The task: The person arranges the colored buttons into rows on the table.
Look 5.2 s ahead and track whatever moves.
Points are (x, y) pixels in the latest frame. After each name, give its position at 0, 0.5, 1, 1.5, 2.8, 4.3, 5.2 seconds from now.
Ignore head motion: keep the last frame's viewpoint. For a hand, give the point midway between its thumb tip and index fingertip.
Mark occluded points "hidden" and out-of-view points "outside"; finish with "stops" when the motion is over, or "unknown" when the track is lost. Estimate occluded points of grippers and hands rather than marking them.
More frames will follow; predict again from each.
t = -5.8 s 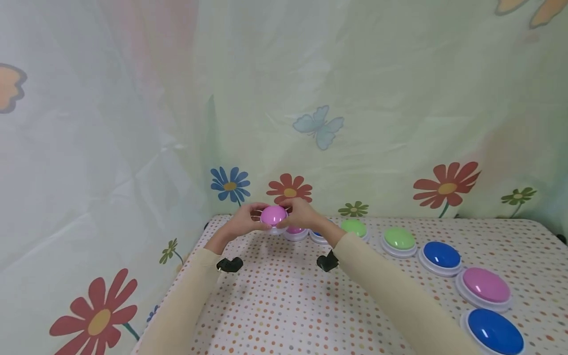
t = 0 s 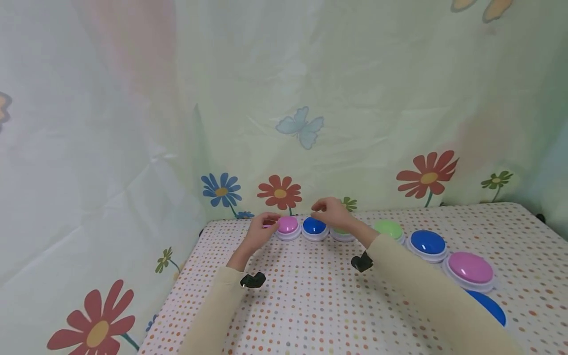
green dome button: (389, 231) (389, 231) (389, 231) (389, 231) (386, 232) (371, 239) (349, 251)
left hand: (292, 220) (324, 226) (350, 232) (373, 236) (396, 234) (382, 241) (359, 252)
right hand: (324, 212) (368, 215) (392, 216) (403, 222) (406, 232) (389, 240) (367, 252)

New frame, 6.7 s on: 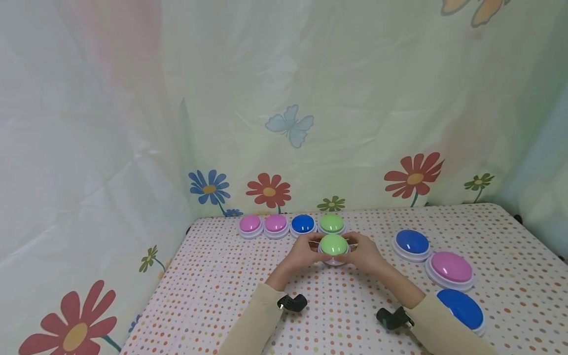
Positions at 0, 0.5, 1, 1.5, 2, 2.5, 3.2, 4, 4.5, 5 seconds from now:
left hand: (342, 246) (342, 248) (343, 249) (343, 250) (343, 249) (343, 249) (341, 240) (386, 228) (406, 234) (417, 240)

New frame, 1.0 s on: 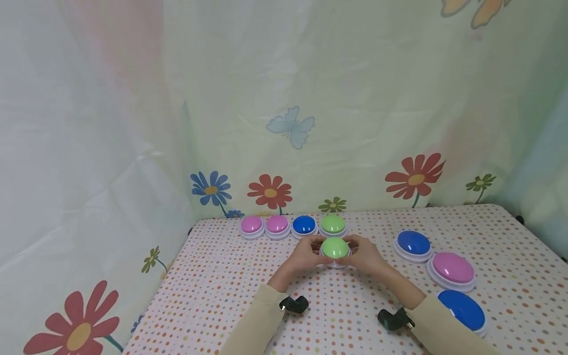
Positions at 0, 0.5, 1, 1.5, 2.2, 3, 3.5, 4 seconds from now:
left hand: (344, 250) (345, 250) (345, 250) (344, 250) (342, 241) (387, 229) (408, 234) (418, 241)
right hand: (354, 250) (354, 250) (355, 251) (354, 251) (362, 239) (416, 221) (433, 230) (435, 238)

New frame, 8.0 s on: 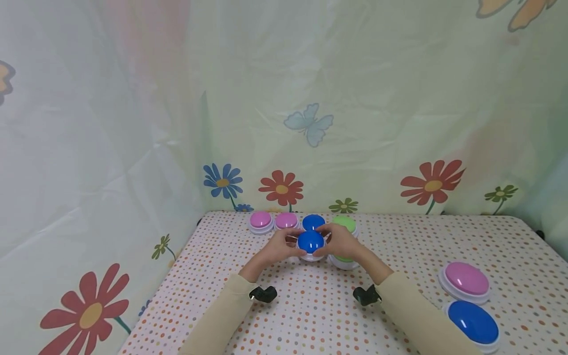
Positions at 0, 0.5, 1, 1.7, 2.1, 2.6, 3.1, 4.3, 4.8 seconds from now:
left hand: (318, 241) (320, 244) (320, 243) (319, 246) (319, 246) (320, 246) (320, 246) (334, 232) (384, 247)
right hand: (327, 241) (329, 244) (329, 244) (328, 246) (327, 246) (328, 246) (328, 247) (358, 217) (404, 228)

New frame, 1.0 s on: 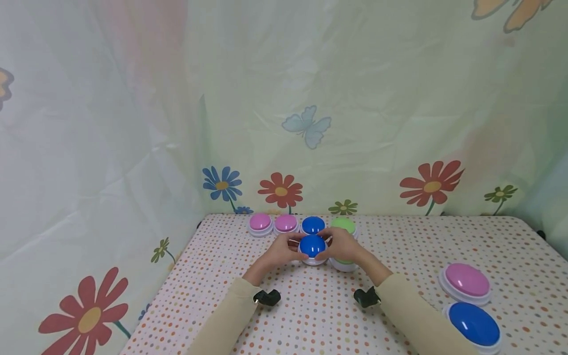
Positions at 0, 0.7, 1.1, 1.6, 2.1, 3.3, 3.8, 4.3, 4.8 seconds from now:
left hand: (320, 245) (319, 248) (319, 248) (319, 248) (319, 248) (334, 233) (384, 249) (431, 274) (456, 278)
right hand: (329, 246) (327, 248) (327, 248) (328, 248) (327, 248) (357, 219) (404, 229) (454, 249) (483, 267)

